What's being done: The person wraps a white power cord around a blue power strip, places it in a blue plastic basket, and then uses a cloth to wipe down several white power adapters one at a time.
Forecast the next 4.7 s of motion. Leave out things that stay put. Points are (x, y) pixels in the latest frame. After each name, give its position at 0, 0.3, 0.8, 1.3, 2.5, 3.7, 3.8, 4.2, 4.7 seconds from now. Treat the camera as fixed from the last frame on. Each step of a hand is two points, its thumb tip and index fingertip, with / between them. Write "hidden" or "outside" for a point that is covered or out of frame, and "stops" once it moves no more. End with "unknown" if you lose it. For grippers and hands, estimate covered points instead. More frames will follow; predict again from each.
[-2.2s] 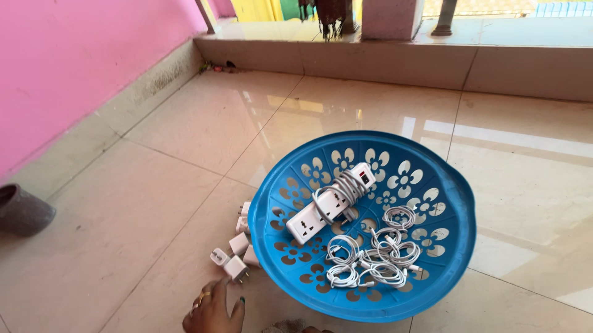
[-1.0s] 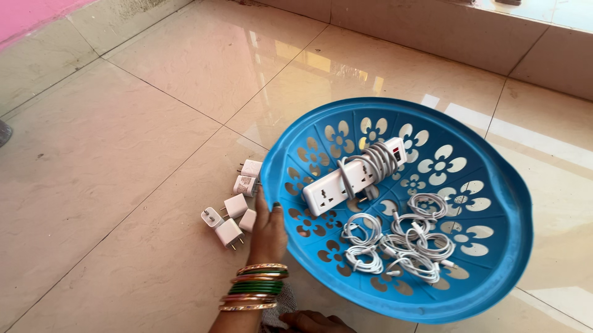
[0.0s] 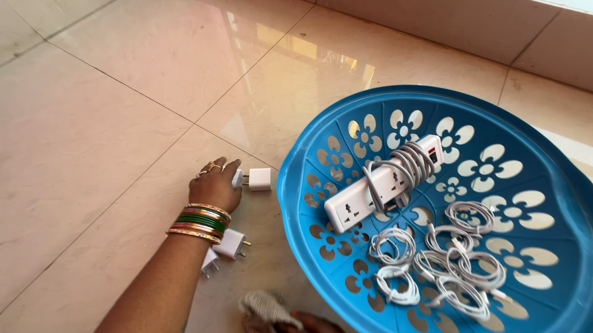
large white power adapter: (230, 243) (230, 243) (230, 243) (230, 243) (248, 263) (279, 315) (283, 316) outside outside
white adapter with worn label: (228, 217) (230, 232) (235, 262) (228, 300) outside stops
plain white power adapter: (237, 178) (232, 184) (234, 291) (236, 319) outside stops
left hand: (235, 188)/(234, 162) (232, 195)/(230, 174) (242, 279)/(237, 250) (226, 322)/(210, 284) (239, 288)/(230, 253) outside/(257, 321) outside/(258, 329) outside outside
right hand: (297, 325)/(284, 307) (299, 321)/(284, 303) (301, 326)/(282, 307) outside outside outside/(289, 331) outside outside outside

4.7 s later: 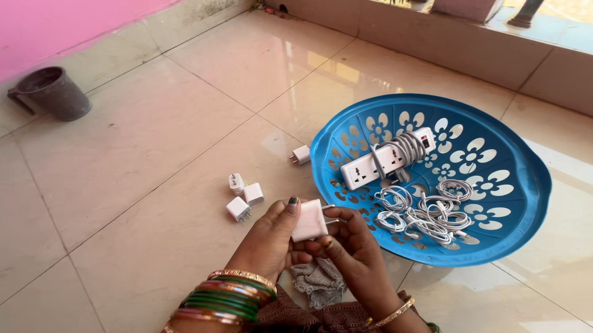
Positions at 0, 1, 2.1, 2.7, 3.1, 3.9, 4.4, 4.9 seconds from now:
large white power adapter: (309, 220) (289, 276) (283, 226) (274, 228) (273, 225) (289, 240) (303, 254) (308, 259)
clear plastic film: hidden hidden hidden (302, 253) (305, 250) (309, 252) (326, 236) (336, 238)
left hand: (291, 203)/(307, 207) (299, 263)/(286, 241) (300, 256)/(289, 233) (296, 258)/(280, 226) (292, 253)/(276, 219) (303, 272)/(298, 230) (312, 289)/(322, 251) (313, 293)/(324, 256)
right hand: (326, 238)/(325, 213) (320, 259)/(324, 260) (326, 240)/(326, 235) (311, 254)/(313, 254) (316, 253)/(316, 251) (316, 260)/(311, 242) (339, 231)/(335, 234) (356, 221)/(347, 223)

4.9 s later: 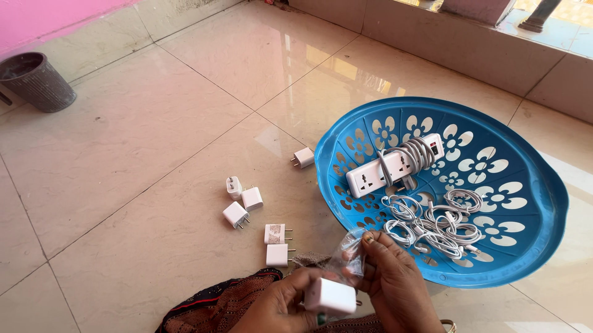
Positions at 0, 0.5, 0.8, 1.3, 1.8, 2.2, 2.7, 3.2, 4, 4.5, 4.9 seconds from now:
large white power adapter: (331, 297) (302, 278) (306, 277) (303, 291) (280, 273) (290, 266) (263, 259) (255, 243) (259, 254) (259, 257) (264, 256)
clear plastic film: (348, 256) (333, 253) (346, 247) (359, 252) (340, 250) (353, 244) (407, 227) (374, 230) (311, 201) hidden hidden
left hand: (323, 320)/(335, 276) (311, 274)/(303, 251) (304, 278)/(302, 245) (291, 294)/(305, 260) (291, 262)/(275, 235) (284, 262)/(280, 231) (237, 253)/(268, 224) (234, 241)/(253, 219) (239, 251)/(259, 228) (239, 252)/(258, 230) (244, 252)/(262, 230)
right hand: (372, 238)/(361, 240) (362, 243)/(345, 245) (385, 235)/(365, 236) (416, 224)/(400, 224) (396, 231)/(374, 234) (416, 226)/(390, 224) (451, 219)/(435, 215) (382, 229)/(372, 227) (311, 229)/(307, 211) (313, 216)/(322, 193) (321, 215)/(328, 196)

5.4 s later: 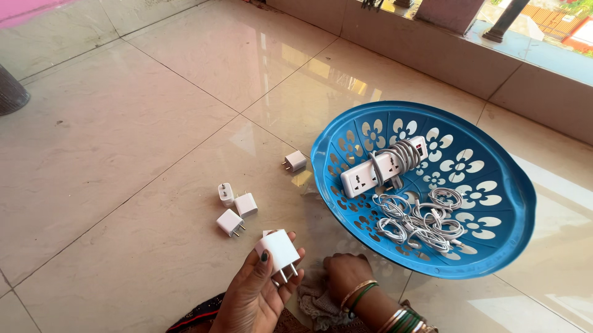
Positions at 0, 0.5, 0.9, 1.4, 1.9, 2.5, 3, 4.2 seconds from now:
large white power adapter: (278, 253) (286, 252) (296, 265) (308, 281) (298, 257) (303, 277) (296, 269) (290, 257)
grey knitted cloth: (322, 296) (342, 268) (305, 268) (328, 292) (315, 283) (326, 283) (327, 267) (313, 267)
left hand: (265, 253)/(278, 234) (245, 234)/(286, 222) (261, 246)/(302, 230) (290, 263)/(311, 244) (276, 249)/(294, 237) (301, 271)/(295, 241) (306, 261)/(299, 249) (287, 263)/(277, 251)
right hand: (328, 281)/(329, 265) (353, 247)/(355, 229) (315, 294)/(307, 279) (332, 265)/(331, 253) (322, 291)/(320, 269) (326, 259)/(323, 245) (340, 278)/(330, 250) (326, 274)/(326, 249)

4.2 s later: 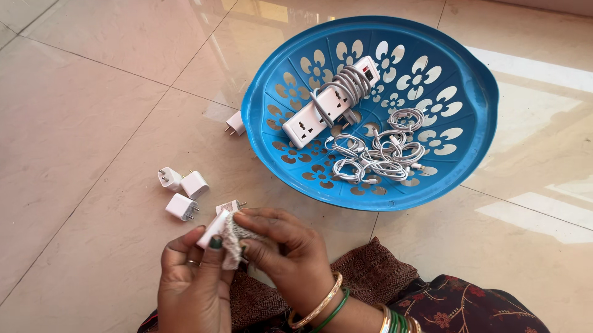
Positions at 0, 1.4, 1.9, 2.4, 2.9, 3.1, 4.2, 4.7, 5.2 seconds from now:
large white power adapter: (218, 236) (216, 249) (208, 249) (204, 247) (208, 249) (215, 252) (223, 234) (207, 249) (220, 250)
grey knitted cloth: (237, 242) (253, 227) (266, 236) (261, 241) (225, 261) (235, 272) (246, 270) (239, 270) (256, 250)
left hand: (213, 244)/(203, 234) (196, 245)/(205, 218) (192, 246)/(196, 217) (181, 242)/(196, 216) (190, 235)/(204, 216) (200, 235)/(216, 215) (205, 235)/(227, 214) (166, 242)/(213, 224) (183, 241)/(213, 228)
right hand: (247, 248)/(242, 221) (237, 261)/(225, 246) (239, 275)/(215, 269) (229, 276)/(213, 267) (229, 272)/(218, 257) (233, 264)/(225, 247) (240, 261)/(233, 251) (234, 266)/(226, 252) (254, 237)/(247, 218)

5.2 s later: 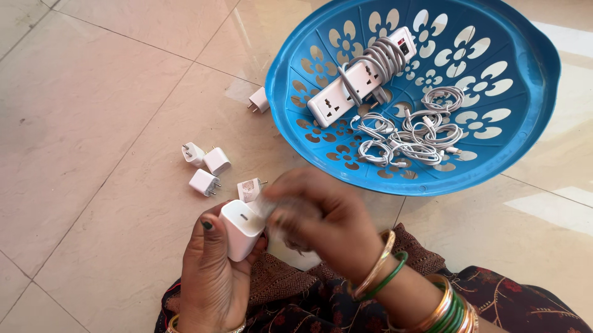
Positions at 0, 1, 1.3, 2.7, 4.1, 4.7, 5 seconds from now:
large white power adapter: (241, 229) (234, 239) (235, 210) (243, 214) (397, 117) (399, 99) (399, 95)
grey knitted cloth: (278, 231) (263, 246) (278, 262) (285, 242) (491, 173) (467, 174) (461, 172)
left hand: (204, 218)/(233, 206) (201, 218)/(227, 217) (215, 217)/(206, 183) (222, 222)/(233, 200) (397, 115)/(379, 97) (401, 92)/(390, 88) (402, 88)/(394, 83)
right hand: (276, 217)/(269, 197) (259, 242)/(252, 232) (263, 225)/(260, 213) (274, 212)/(269, 200) (448, 127)/(444, 99) (440, 115)/(447, 111) (439, 112)/(444, 110)

